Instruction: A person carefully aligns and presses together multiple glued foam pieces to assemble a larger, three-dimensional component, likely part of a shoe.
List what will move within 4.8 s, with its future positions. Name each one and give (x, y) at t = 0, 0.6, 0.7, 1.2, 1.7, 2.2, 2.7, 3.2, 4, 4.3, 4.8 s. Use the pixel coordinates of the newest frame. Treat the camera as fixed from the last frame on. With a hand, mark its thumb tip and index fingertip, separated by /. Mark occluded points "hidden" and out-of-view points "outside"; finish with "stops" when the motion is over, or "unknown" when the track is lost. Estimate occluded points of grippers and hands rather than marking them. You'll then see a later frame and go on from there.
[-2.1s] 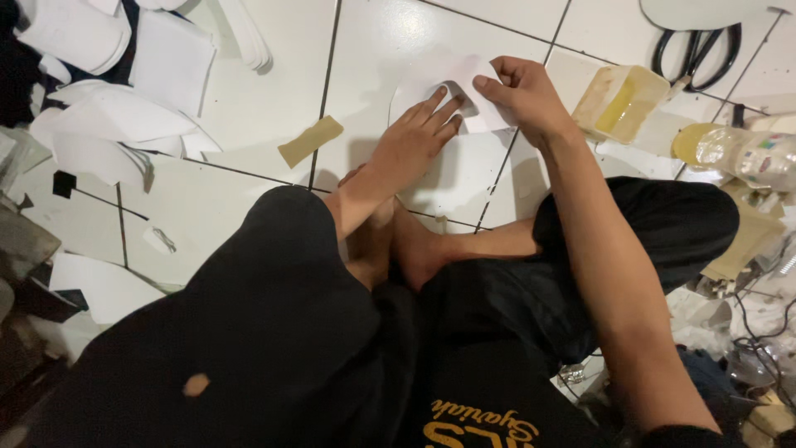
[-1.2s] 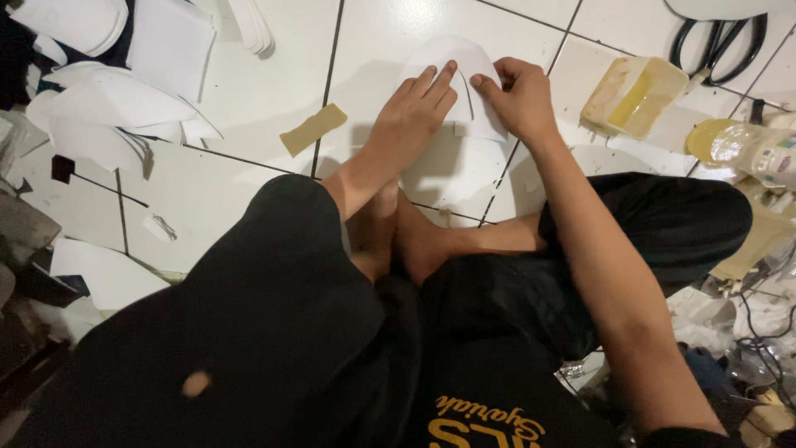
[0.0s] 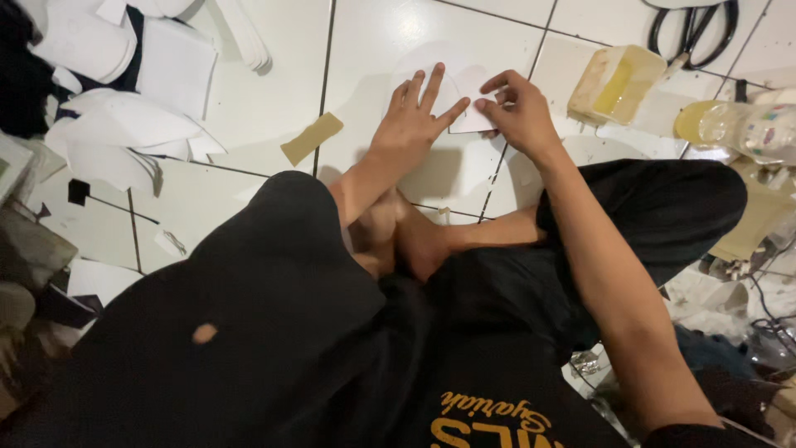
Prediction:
white layered foam shoe upper: (455, 85) (463, 78) (464, 80) (464, 89) (451, 91) (472, 134) (461, 153) (460, 133) (478, 139) (471, 139) (459, 154)
left hand: (428, 120)/(474, 97) (454, 110)/(475, 106) (467, 109)/(474, 107) (469, 125)/(462, 83) (435, 104)/(411, 76) (480, 133)/(471, 131) (476, 154)/(469, 135) (436, 130)/(428, 119) (455, 150)/(457, 131) (458, 139)/(450, 135) (433, 143)/(419, 140)
right hand: (477, 108)/(487, 102) (475, 129)/(492, 122) (475, 129)/(491, 122) (464, 124)/(504, 99) (465, 133)/(495, 99) (494, 128)/(499, 120) (493, 140)/(503, 135) (490, 161)/(492, 149) (508, 121)/(515, 142) (506, 128)/(505, 150) (477, 172)/(497, 185)

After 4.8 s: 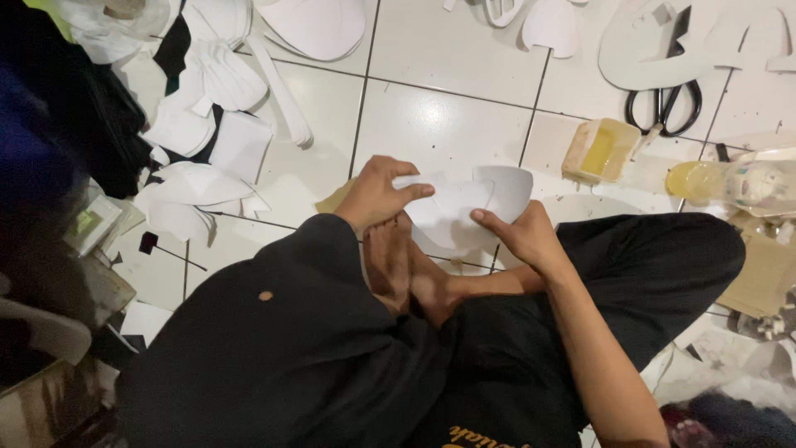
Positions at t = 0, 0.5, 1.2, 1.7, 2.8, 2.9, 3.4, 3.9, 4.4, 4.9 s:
white layered foam shoe upper: (458, 208) (462, 162) (314, 6) (310, 12) stops
white rounded foam toe panel: (501, 7) (501, 7) (501, 7) (501, 7) (501, 7) outside (455, 27) (389, 140) (450, 165) (456, 175)
white foam offcut with holes: (505, 17) (505, 17) (505, 17) (505, 17) outside outside stops
left hand: (430, 195)/(419, 194) (439, 186)/(431, 191) (334, 42)/(341, 52) (437, 232)/(430, 235) (444, 206)/(450, 201) (443, 206)/(449, 200) (409, 152)/(415, 127) (389, 149)/(378, 142) (433, 163)/(429, 178) (434, 162)/(439, 157)
right hand: (467, 218)/(487, 230) (452, 192)/(475, 181) (501, 203)/(507, 190) (571, 107)/(567, 121) outside outside (455, 70)/(454, 77) outside outside outside

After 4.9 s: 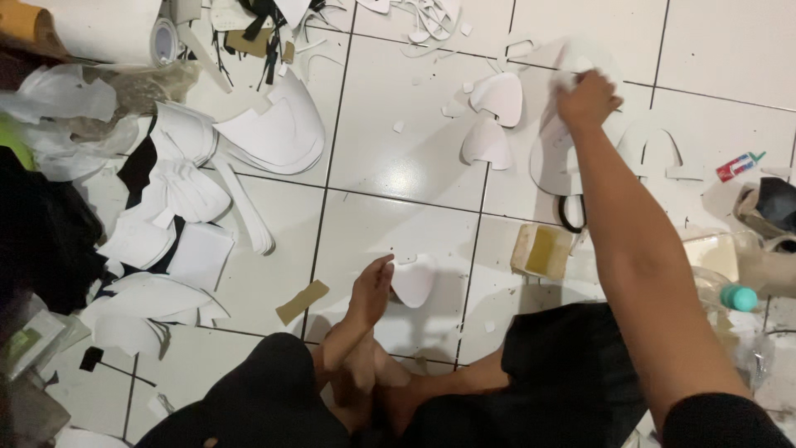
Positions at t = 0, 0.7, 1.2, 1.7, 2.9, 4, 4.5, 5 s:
white U-shaped foam piece: (585, 56) (441, 366) (329, 268) (401, 349) (401, 296) (401, 293) (401, 294) (389, 282)
white rounded foam toe panel: (413, 281) (406, 287) (399, 292) (389, 287) stops
left hand: (390, 272)/(396, 262) (420, 340)/(416, 314) (324, 276)/(318, 252) (392, 333)/(396, 315) (392, 286)/(381, 277) (394, 283)/(380, 273) (393, 284)/(369, 261) (419, 324)/(412, 291)
right hand: (570, 85)/(584, 79) (415, 302)/(413, 270) (402, 305)/(432, 274) (449, 318)/(436, 310) (413, 284)/(431, 288) (414, 282)/(430, 285) stops

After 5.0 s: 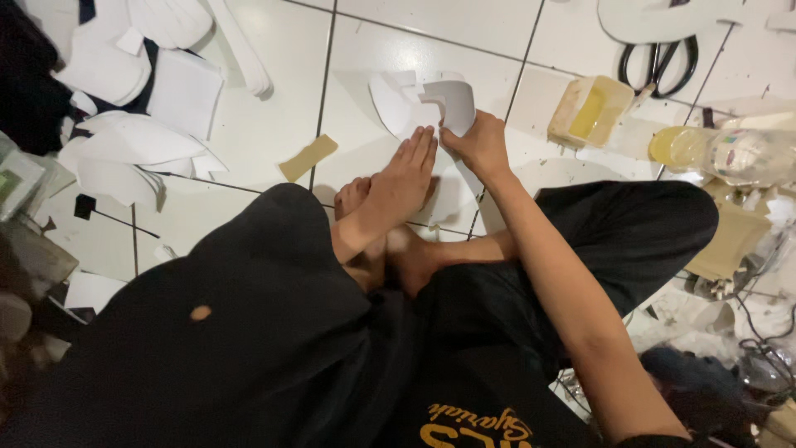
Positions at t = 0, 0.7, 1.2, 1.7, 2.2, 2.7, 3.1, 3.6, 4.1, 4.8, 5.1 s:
white U-shaped foam piece: (417, 122) (422, 131) (419, 127) (421, 125) (427, 116) (425, 110) (429, 103) (427, 63) (442, 82) (433, 81) (433, 80)
white rounded foam toe panel: (425, 107) (425, 107) (421, 115) (429, 114) (432, 103) (432, 94) (432, 90) (428, 86) (435, 112) (419, 115) (420, 120)
left hand: (442, 183)/(437, 145) (433, 193)/(438, 155) (450, 183)/(446, 144) (452, 184)/(448, 142) (464, 165)/(458, 130) (462, 156)/(462, 125) (436, 141)/(464, 110) (439, 137)/(447, 123) (422, 145)/(439, 118) (419, 139)/(438, 119) (419, 140)/(437, 120)
right hand: (442, 138)/(459, 139) (452, 161)/(440, 148) (456, 146)/(475, 132) (470, 134)/(471, 129) (474, 135)/(480, 119) (477, 110)/(485, 98) (469, 100)/(481, 92) (456, 109)/(472, 105) (459, 123)/(491, 96) (459, 100)/(462, 104) (450, 97)/(448, 101)

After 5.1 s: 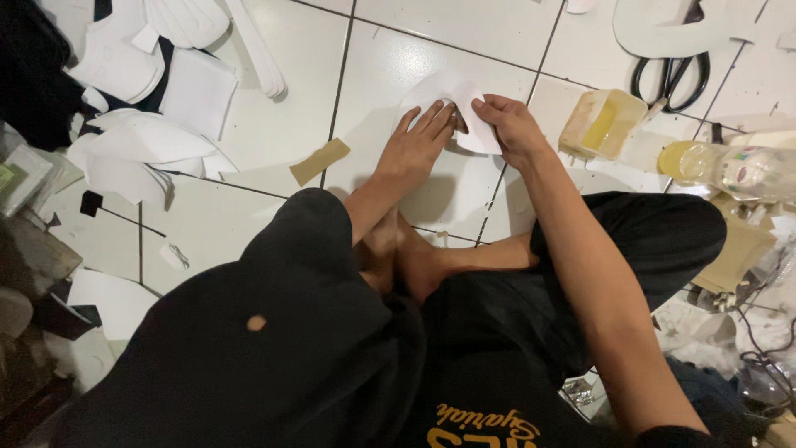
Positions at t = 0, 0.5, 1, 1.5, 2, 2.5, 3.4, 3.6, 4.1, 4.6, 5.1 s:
white U-shaped foam piece: (453, 90) (453, 87) (446, 86) (445, 85) (454, 90) (454, 90) (458, 94) (460, 92) (451, 98) (460, 109) (477, 137)
white rounded foam toe panel: (448, 132) (450, 125) (446, 122) (446, 118) (453, 130) (458, 132) (452, 122) (452, 118) (446, 129) (454, 147) (470, 175)
left hand: (435, 148)/(455, 129) (432, 144)/(454, 125) (433, 149)/(452, 127) (432, 149)/(452, 127) (434, 141)/(447, 122) (438, 149)/(461, 108) (444, 141)/(475, 127) (464, 147)/(473, 130) (427, 126)/(411, 76) (434, 138)/(428, 122) (470, 164)/(465, 154)
right hand: (470, 107)/(466, 111) (469, 109)/(473, 111) (453, 104)/(454, 98) (459, 103)/(465, 103) (474, 106)/(481, 107) (474, 119)/(490, 116) (482, 137)/(500, 130) (477, 144)/(505, 125) (460, 156)/(500, 122) (479, 146)/(487, 139) (484, 158)/(490, 149)

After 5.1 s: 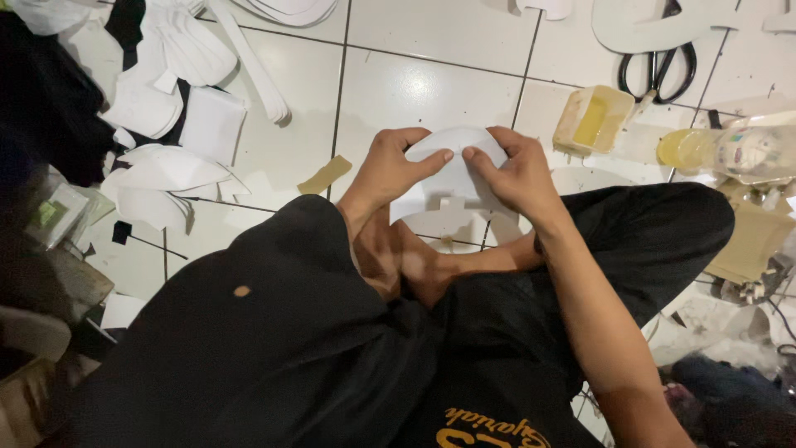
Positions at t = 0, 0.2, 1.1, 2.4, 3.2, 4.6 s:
white U-shaped foam piece: (455, 142) (454, 154) (464, 130) (457, 197) (458, 193) (448, 146)
white rounded foam toe panel: (453, 178) (450, 187) (451, 169) (449, 172) (458, 152) (438, 118)
left hand: (451, 167)/(446, 159) (456, 177)/(451, 169) (421, 138)/(410, 152) (429, 150)/(433, 155) (420, 163)/(413, 173) (449, 160)/(435, 143)
right hand: (464, 161)/(470, 152) (457, 168)/(465, 161) (482, 168)/(485, 156) (481, 165)/(491, 181) (490, 146)/(497, 150) (455, 175)/(470, 166)

